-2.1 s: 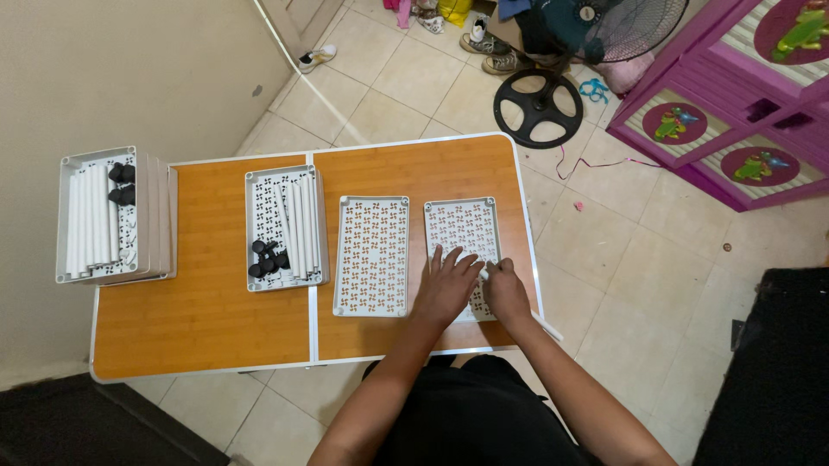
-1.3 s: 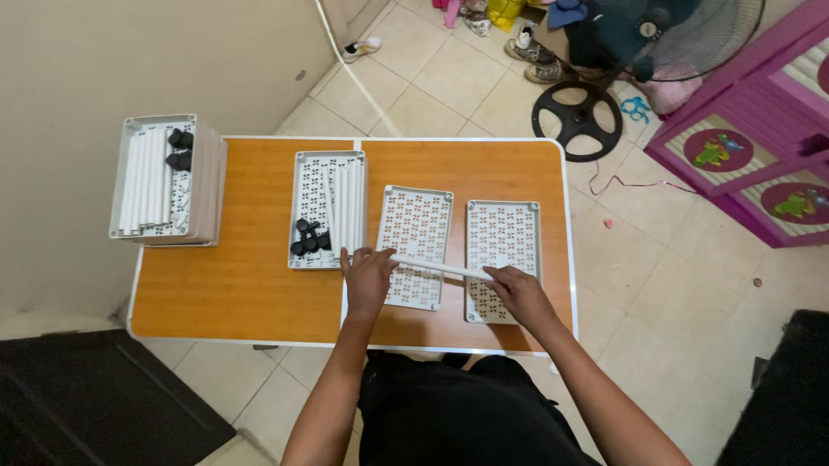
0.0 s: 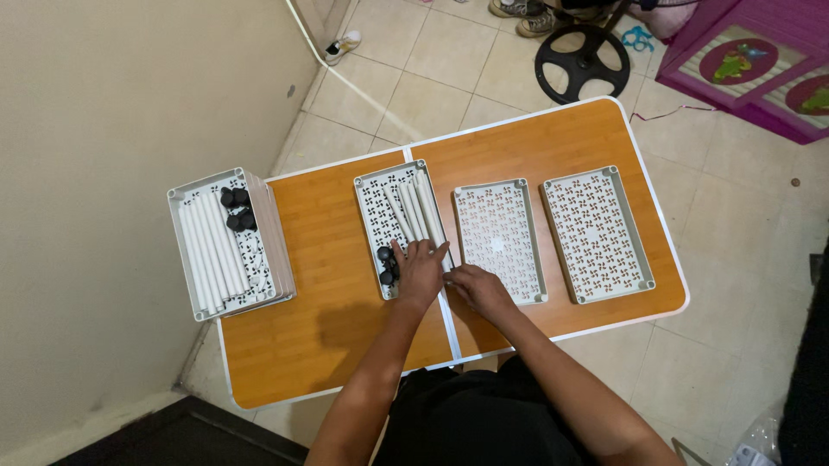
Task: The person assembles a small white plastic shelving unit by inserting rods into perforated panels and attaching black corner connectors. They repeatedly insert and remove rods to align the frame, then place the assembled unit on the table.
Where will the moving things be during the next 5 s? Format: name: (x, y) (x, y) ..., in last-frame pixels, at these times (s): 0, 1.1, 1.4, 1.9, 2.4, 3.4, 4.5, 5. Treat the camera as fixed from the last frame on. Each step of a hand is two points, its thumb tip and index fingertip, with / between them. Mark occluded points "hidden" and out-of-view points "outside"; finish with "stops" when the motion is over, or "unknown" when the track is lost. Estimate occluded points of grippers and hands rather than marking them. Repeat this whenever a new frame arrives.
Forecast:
left hand: (439, 269)/(446, 244) (423, 275)/(435, 240) (453, 292)/(475, 278) (481, 310)/(495, 290) (524, 320)/(527, 293) (542, 329)/(549, 298) (539, 330)/(545, 302) (537, 324)/(545, 299)
right hand: (458, 286)/(445, 276) (450, 284)/(440, 265) (495, 285)/(497, 274) (530, 296)/(537, 283) (550, 297)/(546, 287) (560, 305)/(564, 295) stops

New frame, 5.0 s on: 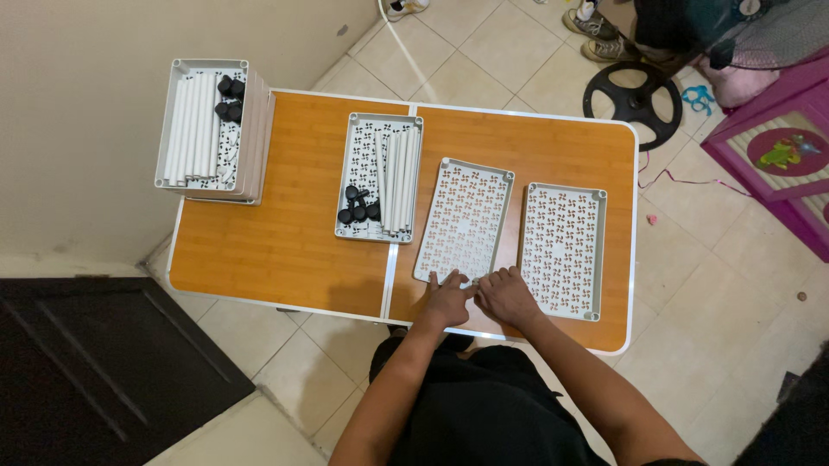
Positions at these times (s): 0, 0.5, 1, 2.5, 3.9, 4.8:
shallow white perforated tray panel: (464, 225) (464, 226) (464, 227) (450, 221) (437, 212) (437, 204)
left hand: (457, 307)/(476, 289) (455, 305)/(472, 289) (461, 308)/(472, 288) (435, 261)/(435, 261) (330, 200)/(339, 174) (354, 257)/(374, 246)
right hand: (478, 294)/(490, 288) (477, 285)/(491, 291) (480, 296)/(485, 301) (437, 273)/(441, 261) (347, 180)/(343, 168) (399, 256)/(404, 241)

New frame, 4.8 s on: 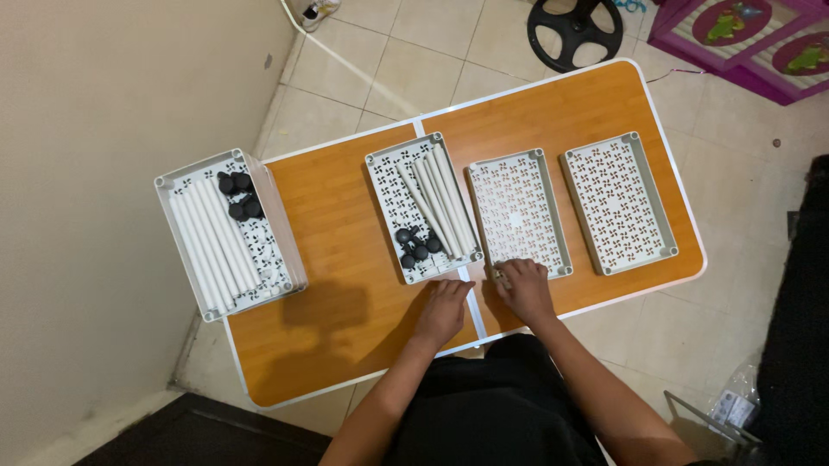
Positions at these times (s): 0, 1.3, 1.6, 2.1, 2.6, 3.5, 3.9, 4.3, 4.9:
shallow white perforated tray panel: (517, 219) (532, 226) (538, 230) (542, 229) (538, 226) (531, 224) (527, 222) (524, 220) (532, 225)
left hand: (458, 304)/(472, 284) (483, 311)/(503, 286) (488, 309)/(505, 291) (493, 301)/(511, 272) (490, 300)/(511, 274) (483, 301)/(507, 272) (479, 302)/(506, 271) (482, 297)/(504, 269) (451, 279)/(455, 256)
right hand: (499, 283)/(497, 267) (505, 297)/(512, 288) (505, 300)/(511, 291) (515, 300)/(524, 293) (513, 298)/(524, 292) (510, 297)/(518, 289) (511, 293)/(518, 288) (511, 290)/(517, 282) (467, 264)/(464, 252)

